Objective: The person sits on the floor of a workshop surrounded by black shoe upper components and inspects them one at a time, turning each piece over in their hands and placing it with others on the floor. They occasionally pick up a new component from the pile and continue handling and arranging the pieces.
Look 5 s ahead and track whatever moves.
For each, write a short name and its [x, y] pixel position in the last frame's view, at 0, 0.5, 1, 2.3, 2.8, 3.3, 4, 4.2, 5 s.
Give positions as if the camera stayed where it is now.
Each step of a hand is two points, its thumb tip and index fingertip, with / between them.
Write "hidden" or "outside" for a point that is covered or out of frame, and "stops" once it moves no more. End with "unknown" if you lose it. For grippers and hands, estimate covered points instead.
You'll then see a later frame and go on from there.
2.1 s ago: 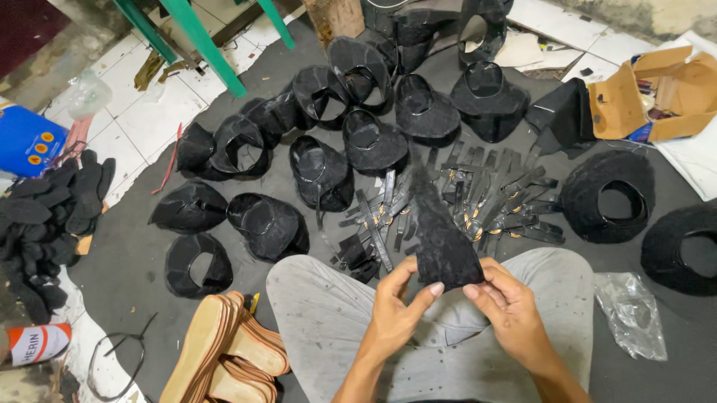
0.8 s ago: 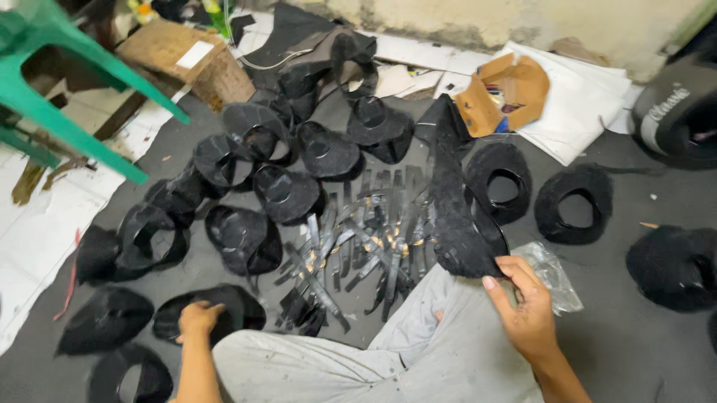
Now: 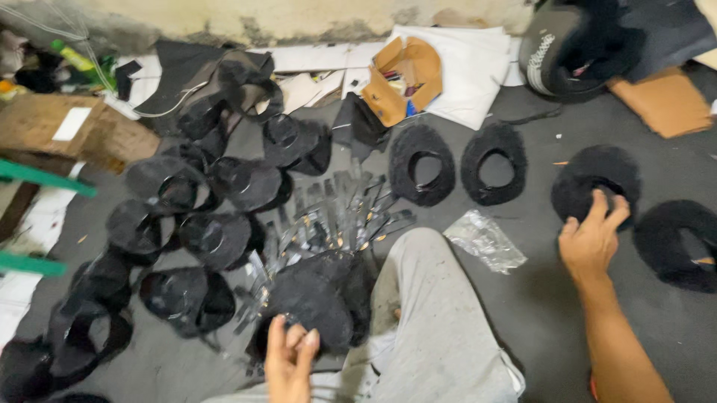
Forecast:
black shoe upper: [595, 187] [490, 233] stops
black shoe upper: [316, 302] [350, 287] [443, 233] [314, 303] [317, 298] [289, 275] [300, 267] [306, 275] [308, 276]
black shoe upper: hidden [319, 334] [212, 369] hidden [298, 286] hidden hidden hidden hidden
left hand: [313, 337]/[284, 313] [358, 312]/[346, 283] [192, 389]/[200, 382] [349, 308]/[353, 300] [372, 306]/[372, 296] [280, 315]/[278, 299] [288, 314]/[285, 285] [288, 317]/[293, 285] [304, 302]/[307, 293]
right hand: [569, 211]/[601, 180] [421, 257]/[401, 247] [508, 215]/[501, 213] [403, 276]/[388, 261] [389, 290]/[369, 264] [388, 336]/[381, 323] [387, 321]/[387, 309] [394, 308]/[398, 301] [394, 330]/[385, 320]

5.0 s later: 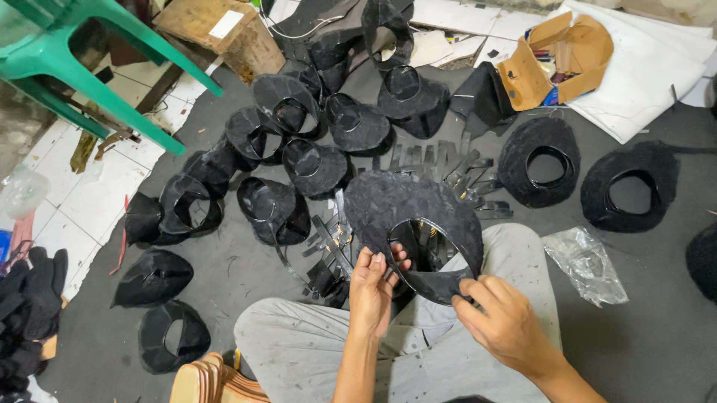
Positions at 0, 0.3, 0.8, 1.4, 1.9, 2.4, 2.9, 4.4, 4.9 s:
black shoe upper: [414, 229] [464, 204] outside outside outside hidden hidden hidden hidden
black shoe upper: hidden [387, 251] [399, 255] [404, 246] [413, 251] [456, 240] [443, 235] [437, 234] [431, 236]
left hand: [380, 253]/[385, 247] [379, 251]/[381, 235] [420, 284]/[414, 275] [395, 281]/[392, 274] [400, 277]/[400, 262] [467, 298]/[463, 290] [426, 271]/[423, 249] [405, 245]/[406, 240] [403, 247]/[403, 239]
right hand: [461, 314]/[458, 301] [490, 280]/[499, 274] outside outside outside [492, 299]/[483, 295] [488, 294]/[486, 288] [476, 323]/[457, 301] [476, 326]/[459, 305]

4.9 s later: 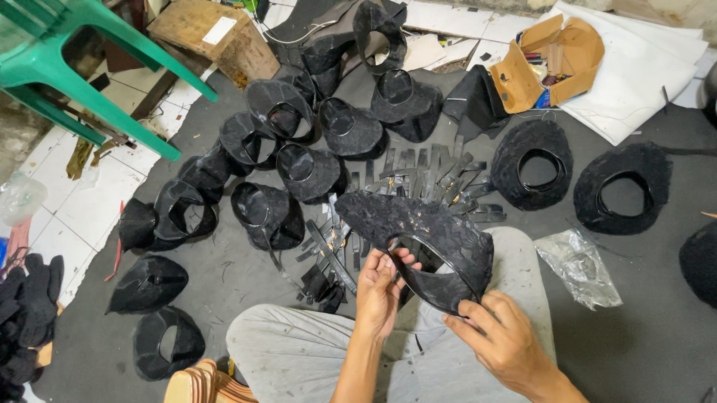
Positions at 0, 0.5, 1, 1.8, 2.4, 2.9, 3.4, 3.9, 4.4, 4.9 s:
black shoe upper: [421, 244] [419, 241] [444, 241] [445, 262] [443, 262] [442, 269] [423, 253] [400, 247] [392, 268] [394, 275]
left hand: [393, 256]/[393, 247] [441, 270]/[435, 252] [437, 287]/[429, 249] [433, 297]/[427, 259] [429, 298]/[426, 265] [387, 268]/[375, 245] [391, 276]/[393, 256] [385, 274]/[378, 255] [345, 266]/[350, 253] [330, 265]/[337, 250]
right hand: [466, 335]/[449, 314] [456, 334]/[440, 315] [471, 294]/[462, 272] [476, 269]/[467, 275] [476, 266]/[464, 258] [463, 289]/[449, 279] [477, 274]/[461, 265] [444, 312]/[438, 296] [452, 337]/[441, 320] [466, 335]/[449, 317]

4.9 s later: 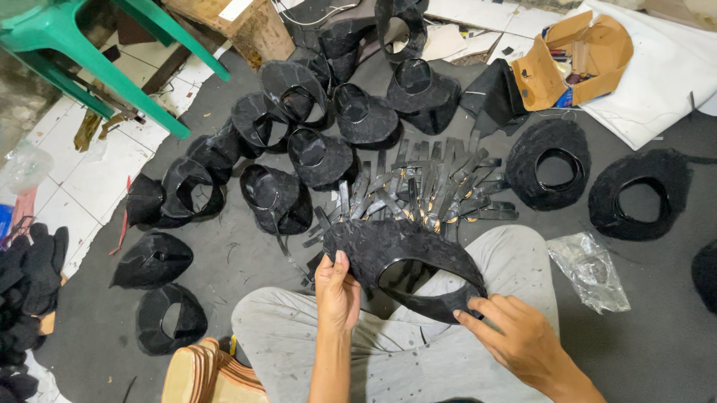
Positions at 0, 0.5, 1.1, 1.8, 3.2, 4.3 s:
black shoe upper: [406, 266] [414, 269] [479, 230] outside hidden hidden
black shoe upper: [276, 199] [276, 199] [276, 199] [276, 199] [276, 194] [328, 282]
left hand: [341, 253]/[349, 238] [349, 252]/[352, 237] [328, 252]/[334, 233] [325, 255]/[331, 239] [306, 202]/[267, 168] [283, 286]/[279, 279]
right hand: [475, 330]/[460, 312] [487, 336]/[466, 313] [523, 297]/[522, 287] outside [486, 260]/[502, 231] [361, 309]/[367, 318]

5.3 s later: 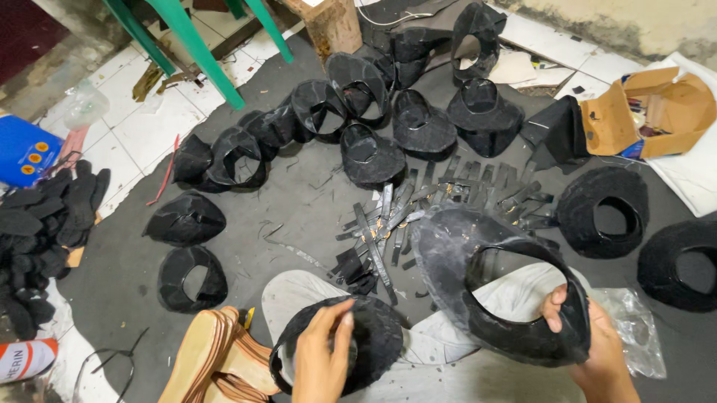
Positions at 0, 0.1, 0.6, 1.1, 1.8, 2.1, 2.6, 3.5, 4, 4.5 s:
black shoe upper: [501, 285] [484, 280] [431, 254] [425, 266] [428, 276] [494, 261] outside outside stops
black shoe upper: [338, 343] [336, 346] [336, 346] [336, 346] [336, 346] [358, 345] [406, 327] [496, 293] [507, 304] [541, 289]
left hand: [350, 321]/[353, 307] [368, 305]/[379, 288] [410, 272]/[401, 243] [362, 253]/[364, 242] [368, 256]/[374, 240] [344, 309]/[338, 278] unknown
right hand: [569, 297]/[558, 297] [557, 290]/[546, 298] [487, 334]/[481, 308] [492, 361]/[473, 329] [492, 333]/[494, 324] [559, 317]/[561, 312] outside [613, 360]/[611, 326] [548, 338]/[538, 320] [580, 315]/[566, 293]

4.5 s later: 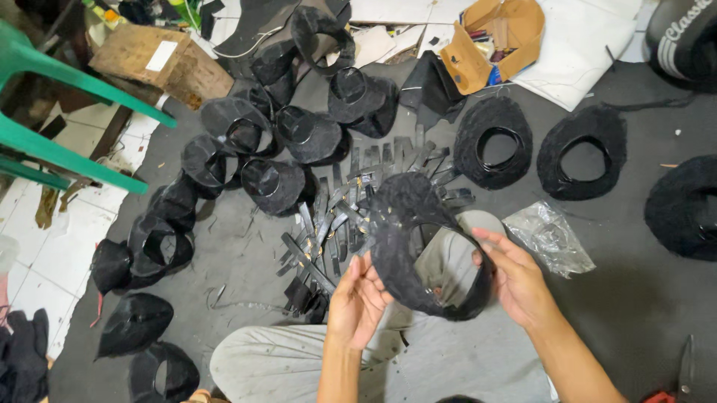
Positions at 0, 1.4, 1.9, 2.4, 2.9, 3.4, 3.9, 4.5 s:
black shoe upper: [428, 246] [392, 233] [554, 220] outside outside hidden hidden hidden
black shoe upper: [278, 187] [278, 187] [278, 187] [278, 187] [278, 187] [275, 188] [234, 199] [450, 232]
left hand: [355, 259]/[383, 249] [370, 262]/[364, 240] [382, 269]/[379, 245] [346, 276]/[351, 254] [321, 229]/[321, 218] [282, 199]/[273, 175] [246, 226]/[229, 220] [190, 319]/[184, 312]
right hand: [488, 247]/[473, 231] [465, 275]/[466, 237] [583, 277]/[590, 272] outside [504, 264]/[510, 236] [453, 261]/[456, 231] [443, 254]/[440, 229] [513, 213]/[500, 212]

